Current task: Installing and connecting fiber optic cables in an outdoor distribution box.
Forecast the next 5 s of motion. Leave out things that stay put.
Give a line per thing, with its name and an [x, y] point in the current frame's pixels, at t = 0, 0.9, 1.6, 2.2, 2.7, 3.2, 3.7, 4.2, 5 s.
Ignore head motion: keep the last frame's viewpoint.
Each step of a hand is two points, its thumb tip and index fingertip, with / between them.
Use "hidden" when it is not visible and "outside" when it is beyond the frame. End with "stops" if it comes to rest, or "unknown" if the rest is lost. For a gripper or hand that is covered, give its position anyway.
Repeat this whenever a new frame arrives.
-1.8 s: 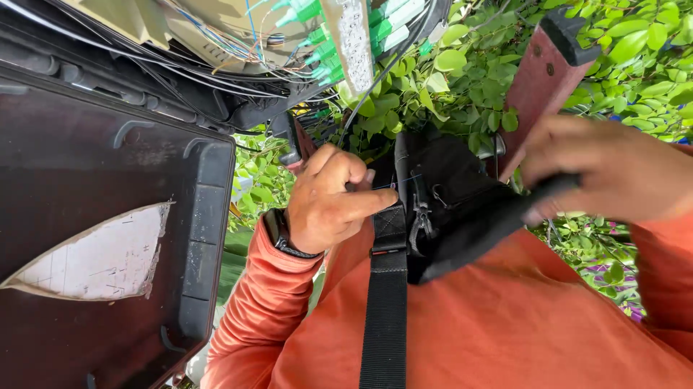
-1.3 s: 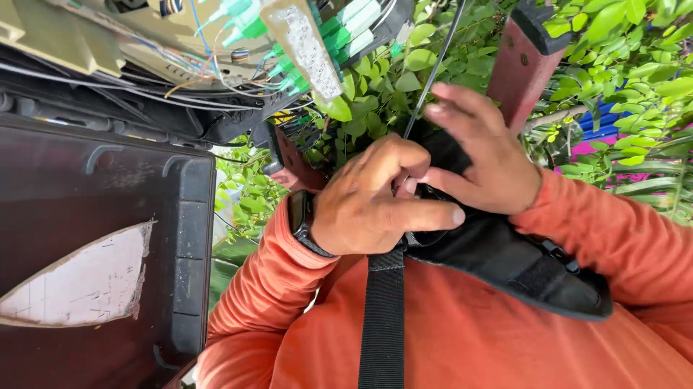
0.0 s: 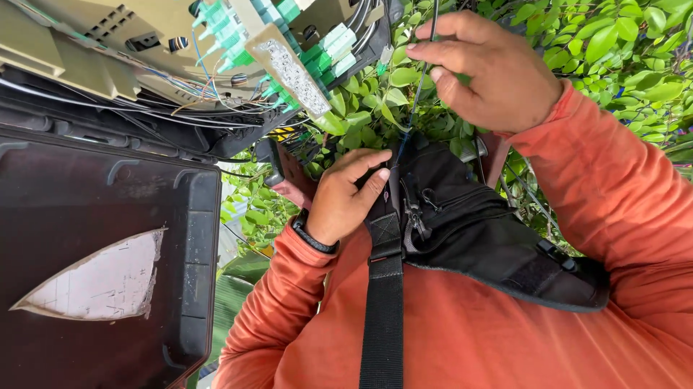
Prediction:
black fiber optic cable: [427, 59] [532, 123] stops
orange-handled pliers: hidden hidden [487, 192] [487, 192] [425, 194] [422, 193] stops
left hand: [385, 173]/[387, 153] [496, 225]/[452, 193] [451, 128]/[459, 129] [433, 163]/[433, 157] [420, 171]/[425, 161] [422, 170]/[425, 158] [406, 170]/[409, 159] [403, 177]/[407, 161] [395, 182]/[397, 168]
right hand: [445, 73]/[418, 54] [519, 249]/[499, 238] [526, 289]/[493, 264] [489, 249]/[460, 234] [445, 205]/[451, 198] [409, 185]/[409, 178] [403, 167]/[410, 166] [430, 188]/[422, 181] [458, 230]/[445, 210]

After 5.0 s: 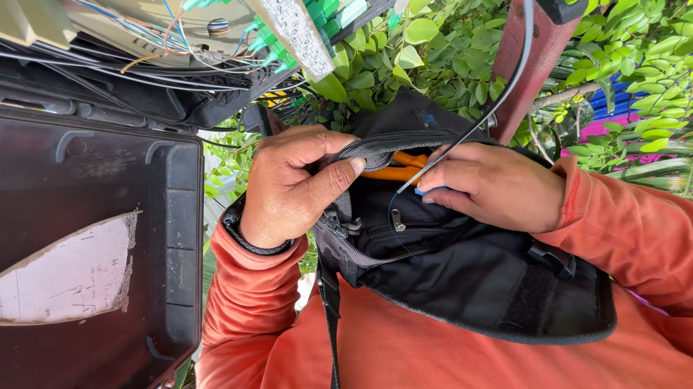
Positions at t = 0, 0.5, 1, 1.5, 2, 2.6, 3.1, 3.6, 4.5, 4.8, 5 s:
orange-handled pliers: [403, 168] [403, 168] [386, 197] [437, 208] [408, 210] stops
orange plastic fiber guide: hidden hidden hidden hidden hidden hidden hidden [468, 172] [417, 149] stops
left hand: [359, 164]/[359, 149] [357, 156]/[355, 137] [353, 182]/[354, 163] [355, 181]/[355, 161] [376, 149]/[378, 133] [368, 147]/[367, 134] [372, 160]/[372, 146] [381, 212]/[361, 216] [401, 153]/[393, 146] [401, 135]/[393, 133] [402, 144]/[397, 140]
right hand: [432, 208]/[418, 188] [390, 198]/[381, 160] [420, 195]/[409, 182] [458, 235]/[395, 205] [400, 189]/[383, 184] [409, 182]/[394, 178] [407, 194]/[392, 186] [503, 155]/[488, 156] [493, 210]/[435, 217] [493, 212]/[437, 220] [476, 214]/[441, 202]

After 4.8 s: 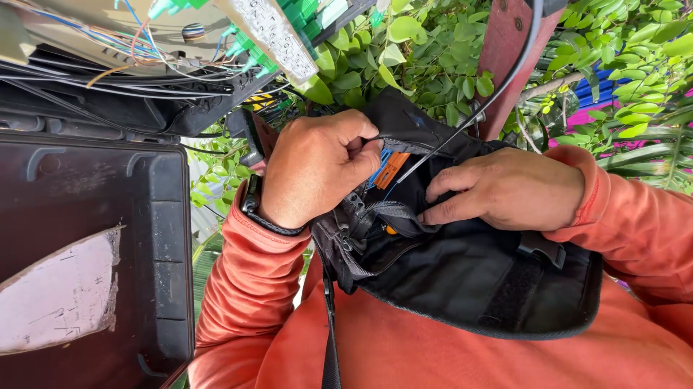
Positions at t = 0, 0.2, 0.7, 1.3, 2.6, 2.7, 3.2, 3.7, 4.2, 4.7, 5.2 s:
left hand: [377, 141]/[370, 139] [380, 150]/[374, 146] [378, 149]/[374, 149] [374, 148]/[369, 149] [365, 154]/[363, 150] [366, 154]/[360, 151] [369, 187]/[364, 129] [311, 203]/[302, 147] [331, 199]/[324, 153] [353, 188]/[351, 136] [361, 178]/[365, 122]
right hand: [481, 211]/[424, 224] [463, 214]/[427, 204] [423, 149]/[427, 142] [396, 140]/[404, 134] [418, 168]/[403, 156] [418, 166]/[408, 157] [427, 158]/[421, 138] [408, 192]/[394, 172] [405, 182]/[402, 173] [404, 162]/[409, 160] [407, 157]/[397, 154]

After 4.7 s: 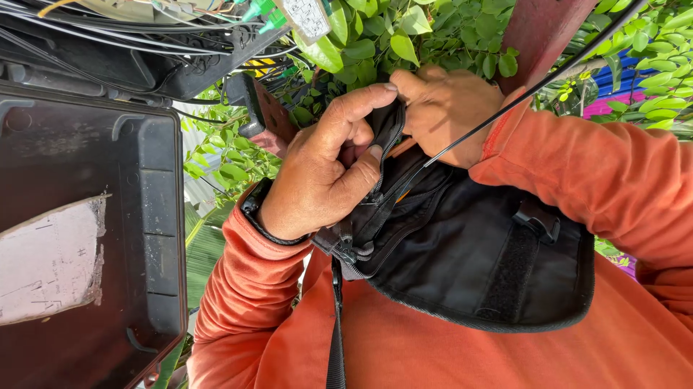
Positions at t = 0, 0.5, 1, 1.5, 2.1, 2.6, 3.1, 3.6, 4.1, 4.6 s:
orange plastic fiber guide: [403, 147] [403, 147] [403, 147] [412, 159] hidden hidden hidden hidden hidden hidden
blue plastic fiber guide: [424, 122] [424, 122] [413, 125] [413, 137] [413, 146] [410, 156] [403, 154] [396, 152] [390, 151] [387, 155]
left hand: [374, 156]/[381, 96] [381, 146]/[393, 84] [378, 149]/[405, 137] [409, 164]/[427, 144] [402, 158]/[381, 162] [398, 179]/[384, 176] [395, 189]/[386, 183] [392, 183]/[385, 181] [389, 183]/[382, 181] [384, 180]/[390, 169]
right hand: [423, 134]/[428, 132] [423, 129]/[411, 126] [430, 142]/[421, 131] [423, 168]/[431, 154] [437, 139]/[440, 133] [449, 153]/[440, 154] [440, 151]/[435, 147] [413, 141]/[418, 131] [408, 148]/[411, 141] [397, 151]/[398, 141]

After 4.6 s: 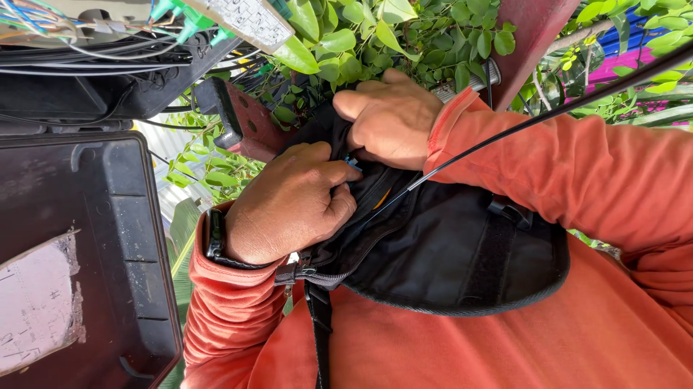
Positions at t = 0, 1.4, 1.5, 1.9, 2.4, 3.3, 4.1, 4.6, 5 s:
blue plastic fiber guide: [353, 164] hidden hidden hidden hidden [373, 149] [369, 155] [380, 150] [380, 150]
left hand: [347, 195]/[353, 183] [332, 190]/[338, 133] [327, 185]/[355, 146] [376, 167]/[370, 151] [354, 160]/[344, 156] [354, 153]/[348, 145] [365, 142]/[351, 152] [364, 157]/[347, 168] [354, 165]/[333, 174]
right hand: [362, 159]/[363, 149] [390, 166]/[388, 155] [391, 162]/[381, 151] [391, 152]/[385, 147] [399, 173]/[378, 146] [403, 222]/[355, 190] [405, 199]/[399, 147] [434, 225]/[397, 168] [407, 249]/[394, 171]

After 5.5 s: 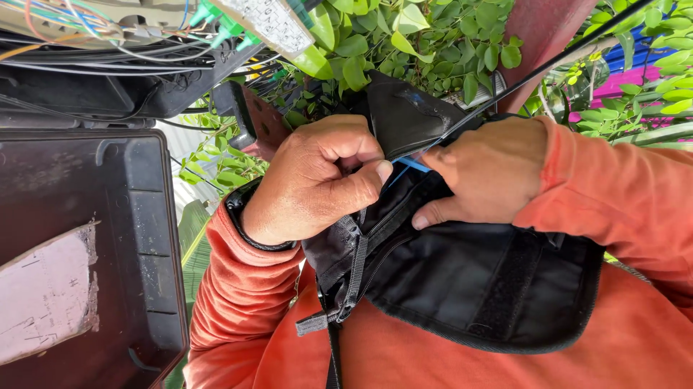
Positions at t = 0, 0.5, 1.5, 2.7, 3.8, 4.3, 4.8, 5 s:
blue plastic fiber guide: [412, 164] [426, 165] hidden hidden hidden hidden hidden hidden
green and white fiber connector: hidden hidden hidden hidden [406, 130] [354, 152] [281, 174] [342, 158]
left hand: [386, 171]/[369, 176] [391, 155]/[376, 167] [395, 131]/[372, 149] [392, 131]/[377, 146] [362, 122]/[376, 138] [366, 161]/[355, 167] [286, 181]/[295, 176] [349, 168]/[346, 163]
right hand: [428, 222]/[414, 163] [438, 222]/[424, 151] [414, 137]/[415, 133] [402, 133]/[421, 136] [436, 112]/[426, 109] [390, 145]/[388, 132] [449, 107]/[428, 98] [391, 157]/[368, 122]

